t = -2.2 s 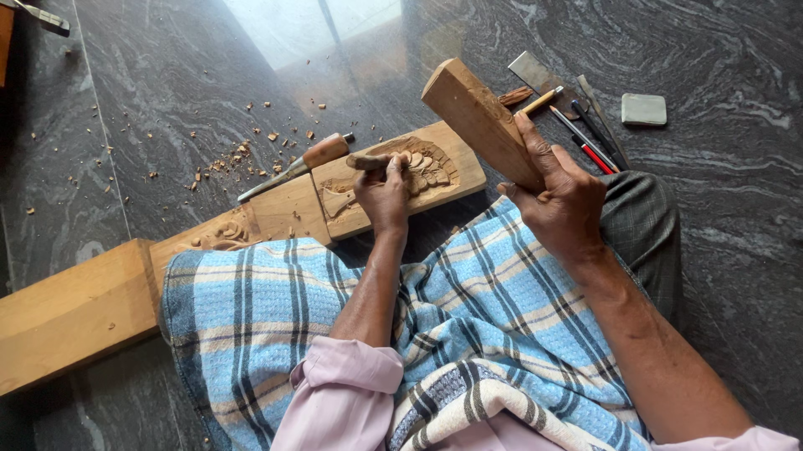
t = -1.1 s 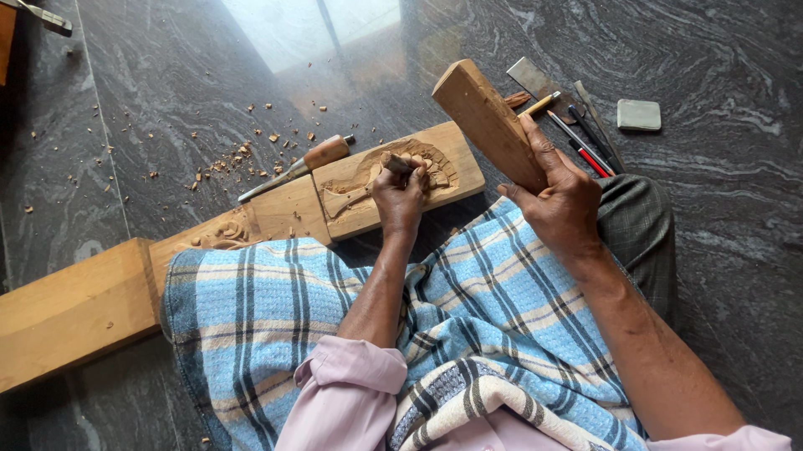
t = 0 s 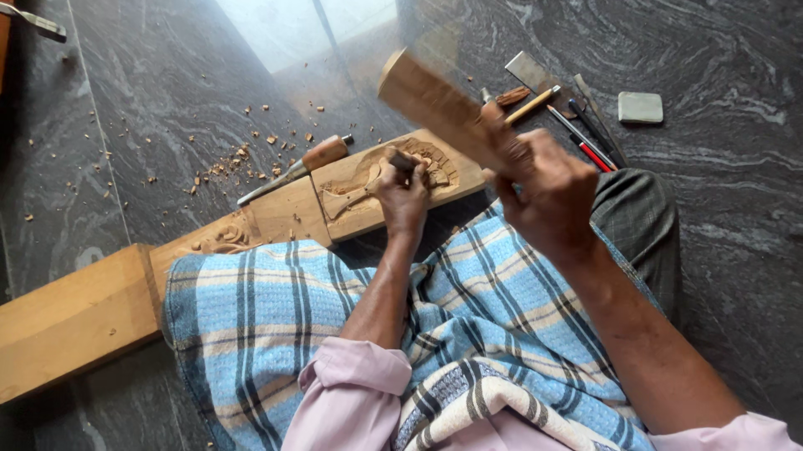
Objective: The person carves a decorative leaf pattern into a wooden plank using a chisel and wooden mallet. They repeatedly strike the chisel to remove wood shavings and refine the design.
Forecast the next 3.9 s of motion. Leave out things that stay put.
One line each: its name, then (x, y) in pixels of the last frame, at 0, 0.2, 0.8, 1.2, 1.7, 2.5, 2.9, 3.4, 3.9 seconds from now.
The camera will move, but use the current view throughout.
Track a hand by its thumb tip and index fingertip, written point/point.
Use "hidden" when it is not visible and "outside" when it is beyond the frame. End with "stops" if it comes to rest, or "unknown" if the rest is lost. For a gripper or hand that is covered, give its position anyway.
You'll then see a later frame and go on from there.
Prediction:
wooden mallet: (454, 116) (472, 116) (453, 108) (484, 121) (518, 111) (484, 141) (494, 124) (543, 87) (616, 57)
small carving chisel: (405, 164) (402, 166) (428, 163) (381, 154) (375, 151) (340, 147) (339, 142) (412, 111) (500, 153)
left hand: (423, 167)/(421, 167) (420, 165)/(419, 164) (430, 166)/(431, 166) (406, 159)/(408, 155) (392, 158)/(394, 152) (357, 153)/(360, 142) (358, 148)/(358, 131) (425, 103)/(429, 93) (540, 127)/(524, 138)
right hand: (477, 165)/(492, 118) (492, 174)/(514, 109) (480, 166)/(503, 109) (493, 182)/(520, 109) (503, 176)/(534, 110) (487, 189)/(505, 176) (485, 171)/(500, 161) (520, 133)/(536, 125) (587, 110)/(601, 101)

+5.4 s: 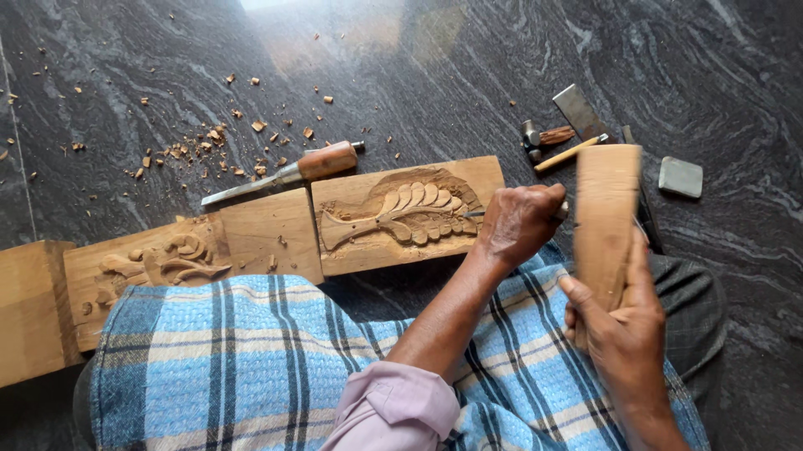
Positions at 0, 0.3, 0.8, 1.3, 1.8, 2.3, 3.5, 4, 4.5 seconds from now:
wooden mallet: (604, 232) (609, 228) (640, 221) (624, 224) (621, 200) (614, 185) (640, 174) (627, 180) (633, 179)
small carving chisel: (514, 212) (515, 210) (517, 208) (516, 208) (512, 200) (510, 194) (517, 195) (527, 192) (517, 195)
left hand: (565, 205)/(552, 207) (562, 198)/(549, 204) (565, 199)/(551, 206) (563, 199)/(551, 203) (559, 180)/(548, 187) (553, 169)/(543, 177) (565, 170)/(554, 188) (576, 178)/(567, 179) (567, 178)/(555, 185)
right hand: (566, 282)/(631, 221) (569, 278)/(631, 224) (585, 272)/(658, 218) (573, 271)/(656, 220) (580, 248)/(634, 189) (580, 241)/(634, 173) (592, 224)/(650, 165) (586, 230)/(648, 172) (590, 226)/(638, 175)

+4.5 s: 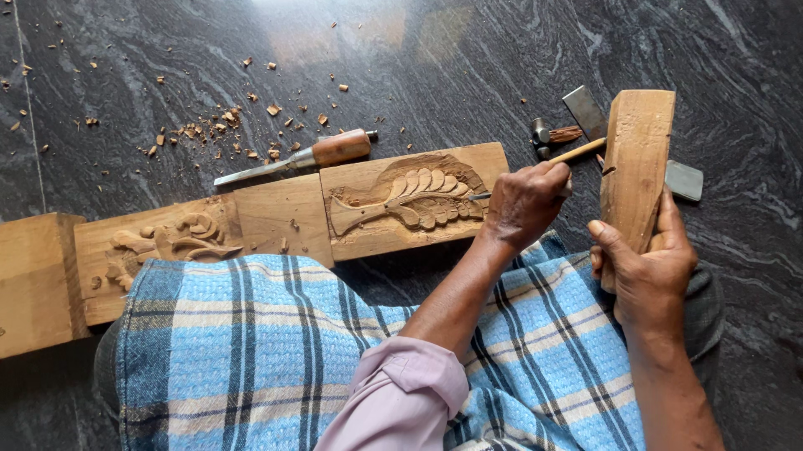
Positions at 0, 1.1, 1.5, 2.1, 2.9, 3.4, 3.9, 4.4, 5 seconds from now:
wooden mallet: (634, 179) (607, 202) (615, 169) (674, 156) (598, 170) (595, 167) (606, 156) (714, 153) (681, 156)
small carving chisel: (519, 192) (507, 193) (501, 181) (529, 189) (514, 179) (514, 175) (511, 175) (537, 195) (525, 187)
left hand: (568, 178)/(557, 184) (549, 179)/(541, 190) (539, 152)/(528, 166) (578, 163)/(570, 179) (554, 155)/(551, 169) (548, 156)/(546, 156) (544, 151)/(546, 154) (591, 178)/(579, 187) (570, 159)/(562, 177)
right hand: (593, 221)/(637, 176) (565, 249)/(625, 197) (575, 232)/(643, 175) (612, 210)/(652, 176) (577, 235)/(631, 170) (580, 232)/(631, 163) (589, 220)/(644, 148) (646, 218)/(650, 205) (620, 207)/(667, 171)

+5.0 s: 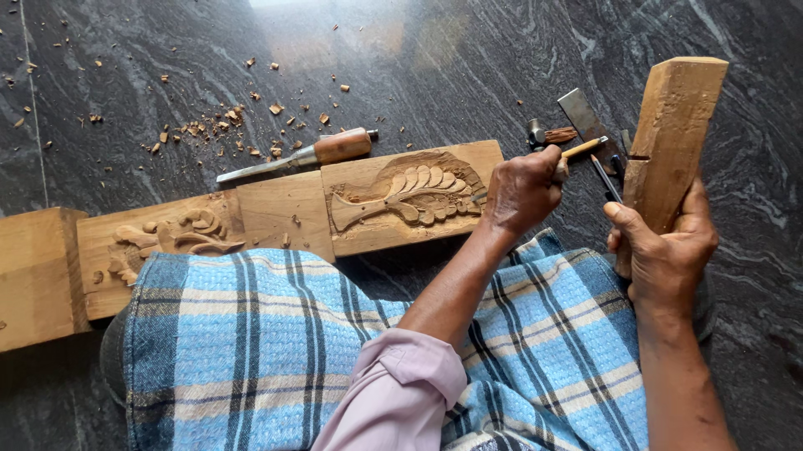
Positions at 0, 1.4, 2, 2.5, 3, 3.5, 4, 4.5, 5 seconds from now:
wooden mallet: (666, 153) (596, 173) (620, 163) (594, 167) (590, 169) (593, 162) (595, 165) (636, 157) (611, 163)
left hand: (562, 158)/(554, 175) (551, 173)/(562, 165) (560, 163)/(557, 175) (552, 163)/(548, 167) (545, 161)/(547, 170) (546, 158)/(544, 166) (549, 151)/(543, 165) (560, 169)/(551, 177) (554, 166)/(549, 177)
right hand: (609, 202)/(654, 168) (570, 229)/(620, 164) (586, 217)/(647, 155) (587, 218)/(653, 158) (568, 225)/(620, 157) (574, 222)/(631, 150) (572, 222)/(626, 154) (593, 207)/(636, 160) (578, 219)/(637, 157)

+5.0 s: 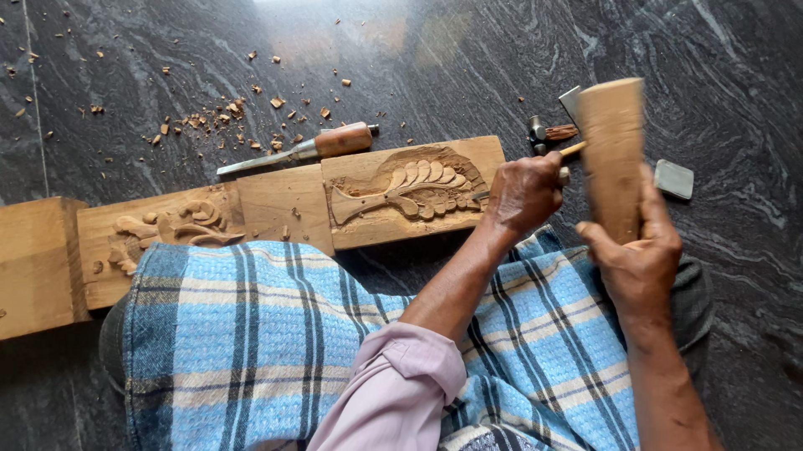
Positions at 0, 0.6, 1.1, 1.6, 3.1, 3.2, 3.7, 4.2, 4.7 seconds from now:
wooden mallet: (614, 165) (617, 168) (588, 169) (617, 168) (618, 166) (622, 162) (588, 162) (590, 161) (604, 158)
left hand: (557, 168)/(552, 178) (552, 165)/(549, 172) (546, 157)/(547, 165) (563, 167)/(556, 172) (561, 159)/(553, 170) (560, 157)/(551, 170) (550, 160)/(549, 165) (544, 156)/(546, 159) (558, 146)/(555, 138)
right hand: (580, 221)/(639, 160) (585, 229)/(632, 169) (570, 232)/(623, 162) (584, 220)/(638, 158) (583, 216)/(640, 156) (584, 217)/(645, 156) (571, 220)/(618, 151) (570, 220)/(620, 149) (583, 218)/(632, 153)

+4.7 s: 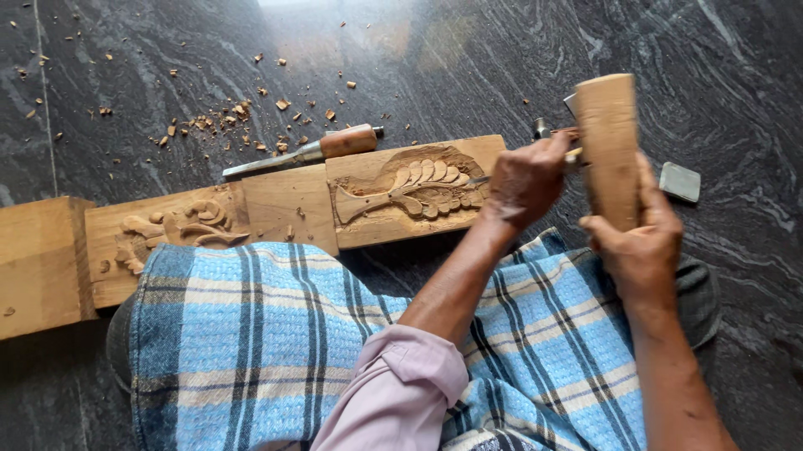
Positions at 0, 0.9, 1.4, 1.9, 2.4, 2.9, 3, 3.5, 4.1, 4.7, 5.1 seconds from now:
wooden mallet: (610, 158) (620, 157) (623, 158) (612, 155) (688, 157) (674, 160) (677, 160) (676, 162) (677, 162) (637, 177) (638, 174)
small carving chisel: (522, 170) (523, 178) (522, 177) (520, 176) (540, 194) (535, 190) stops
left hand: (564, 146)/(561, 138) (558, 159)/(554, 169) (555, 160)/(550, 164) (550, 154)/(550, 156) (590, 182)/(575, 194) (570, 176)/(566, 184) (574, 178)/(567, 184) (577, 178)/(565, 185) (575, 171)/(567, 181) (563, 171)/(564, 178) (576, 171)/(567, 177)
right hand: (588, 218)/(638, 153) (592, 220)/(649, 162) (592, 217)/(645, 154) (588, 216)/(639, 147) (634, 199)/(642, 197) (621, 205)/(644, 189) (618, 207)/(662, 177) (615, 213)/(692, 158) (615, 218)/(693, 163) (586, 226)/(648, 170) (593, 224)/(653, 166)

